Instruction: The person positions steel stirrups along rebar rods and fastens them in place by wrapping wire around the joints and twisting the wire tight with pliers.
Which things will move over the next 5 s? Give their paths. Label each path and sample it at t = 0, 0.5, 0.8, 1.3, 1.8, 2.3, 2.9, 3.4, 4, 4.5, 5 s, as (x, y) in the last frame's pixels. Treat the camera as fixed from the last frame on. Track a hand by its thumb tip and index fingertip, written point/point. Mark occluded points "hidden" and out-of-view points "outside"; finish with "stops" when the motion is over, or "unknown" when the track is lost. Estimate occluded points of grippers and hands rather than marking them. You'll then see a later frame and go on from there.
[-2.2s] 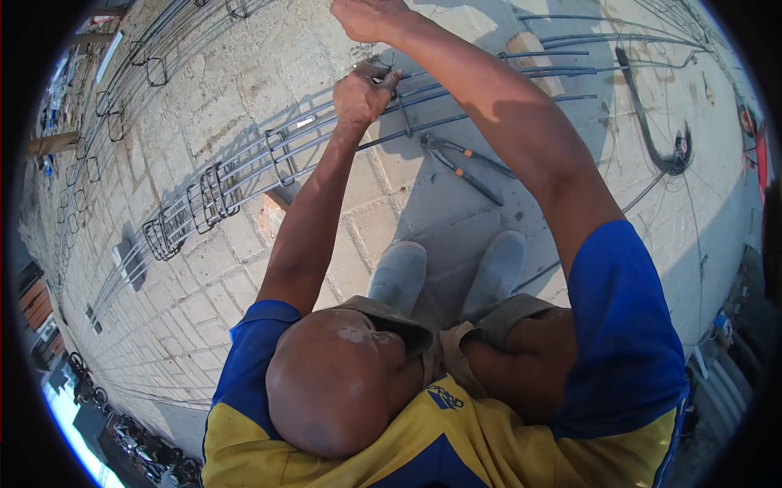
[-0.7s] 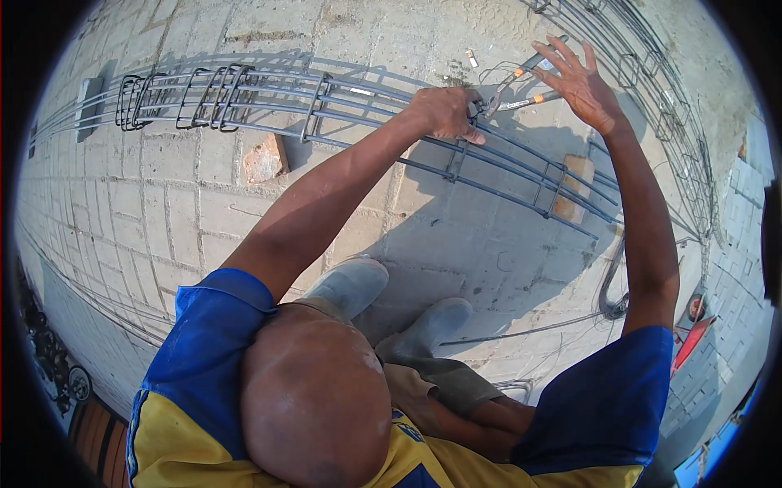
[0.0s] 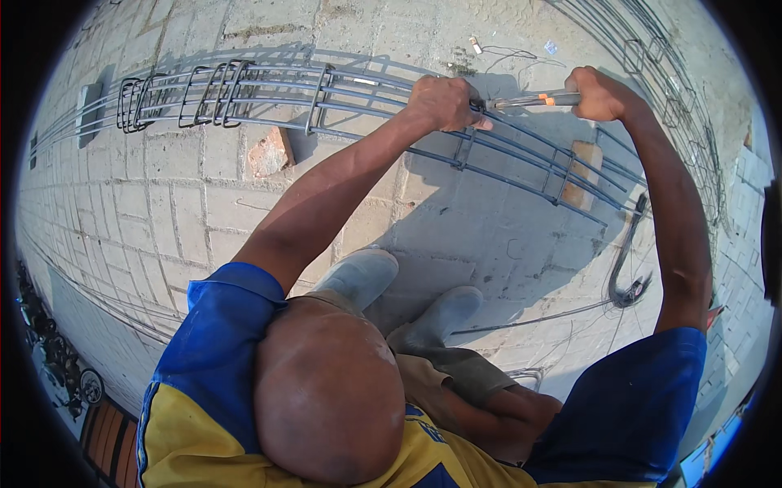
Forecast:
pliers with orange and black handles: (535, 100) (543, 99) (570, 115) (556, 107) (546, 95) (540, 92) (593, 107) (586, 114) (574, 79) (506, 67) (443, 117)
piece of thin tie wire: hidden hidden hidden hidden hidden hidden hidden hidden (513, 43) outside outside
left hand: (490, 127)/(474, 103) (487, 126)/(474, 86) (577, 138)/(578, 80) (578, 108)/(570, 83) (583, 100)/(579, 75) (587, 88)/(581, 78) (581, 111)/(574, 75) (561, 123)/(567, 89) outside outside outside
right hand: (584, 98)/(577, 85) (590, 116)/(587, 108) (590, 139)/(593, 145) (604, 132)/(600, 116) (599, 63)/(588, 42) (581, 42)/(576, 36) (624, 108)/(624, 100) (607, 134)/(614, 122) (587, 135)/(594, 147) (543, 117)/(549, 100) (473, 174)/(462, 144)

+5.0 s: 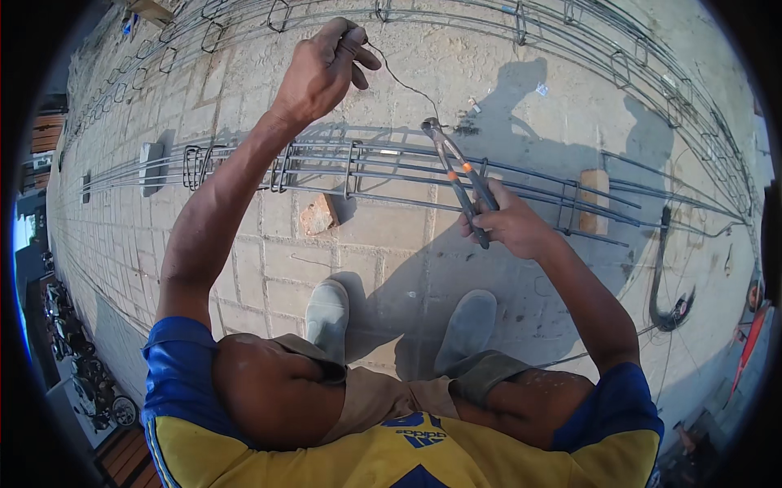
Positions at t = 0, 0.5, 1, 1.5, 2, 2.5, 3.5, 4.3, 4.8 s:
pliers with orange and black handles: (458, 174) (462, 226) (505, 284) stops
piece of thin tie wire: (403, 83) (403, 52) (543, 166) (467, 212) (381, 235) (382, 243) (355, 191) (368, 215) (375, 202)
left hand: (360, 29)/(363, 39) (336, 31)/(346, 33) (501, 118)/(507, 127) (427, 261)/(427, 270) (339, 199)/(338, 143) (364, 192)/(372, 133) (355, 177)/(354, 163) (355, 185)/(355, 177) (377, 190)/(371, 184)
right hand: (480, 216)/(471, 194) (495, 296)/(475, 261) (533, 328)/(554, 300) (500, 102)/(484, 96) (377, 195)/(373, 195) (386, 207)/(385, 204) (353, 206)/(356, 193) (367, 227)/(370, 214) (375, 203)/(371, 197)

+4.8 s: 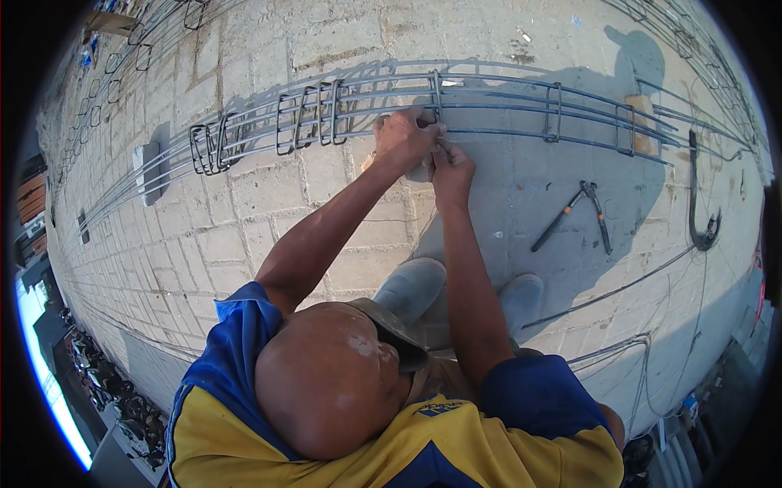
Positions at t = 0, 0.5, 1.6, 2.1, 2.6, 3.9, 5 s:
pliers with orange and black handles: (583, 211) (583, 211) (583, 211) (583, 211) (583, 211) (566, 173) (508, 160)
piece of thin tie wire: (437, 142) (448, 128) (456, 147) (446, 142) (452, 139) (466, 180) (466, 180)
left hand: (443, 126)/(430, 122) (444, 125)/(434, 124) (444, 124)/(431, 121) (435, 138)/(444, 127) (440, 135)/(446, 127) (443, 130)/(451, 73) (447, 133)/(454, 73)
right hand: (437, 143)/(430, 137) (460, 123)/(469, 127) (461, 151)/(469, 145) (438, 151)/(438, 147) (444, 151)/(451, 157) (551, 201)/(556, 190) (523, 203)/(535, 170)

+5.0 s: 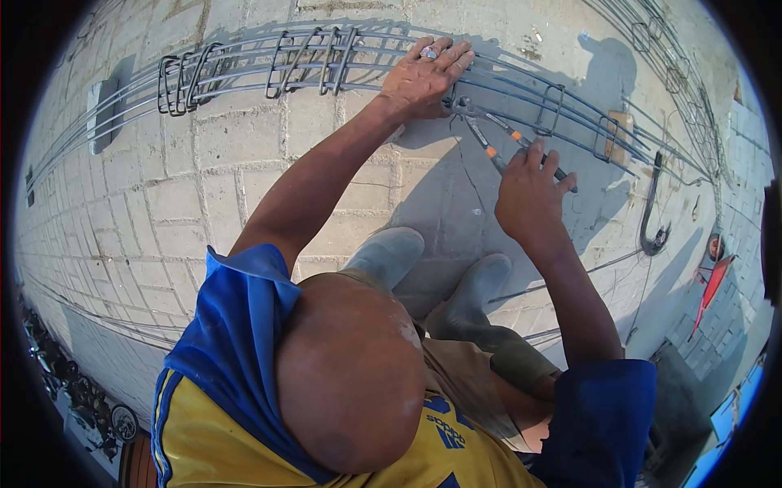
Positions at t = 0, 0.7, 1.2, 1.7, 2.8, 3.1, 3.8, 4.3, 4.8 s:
pliers with orange and black handles: (503, 144) (484, 153) (456, 167) (457, 177) (480, 174) (494, 166) (470, 167) (468, 172) (472, 177)
piece of thin tie wire: (462, 156) (451, 148) (435, 130) (473, 126) (473, 126) (466, 121) (455, 125) (448, 134) (471, 133)
left hand: (445, 106)/(472, 51) (442, 106)/(469, 51) (440, 104)/(473, 52) (451, 183)/(491, 188) (500, 192)/(501, 183) (490, 179)/(491, 174) (488, 192)/(491, 188) (460, 195)/(458, 194) (465, 196)/(472, 193)
right hand: (515, 187)/(531, 158) (491, 197)/(503, 175) (436, 200)/(452, 181) (465, 192)/(439, 191) (485, 214)/(472, 210) (502, 205)/(515, 190) (470, 219)/(467, 220) (465, 227)/(456, 231) (479, 225)/(466, 236)

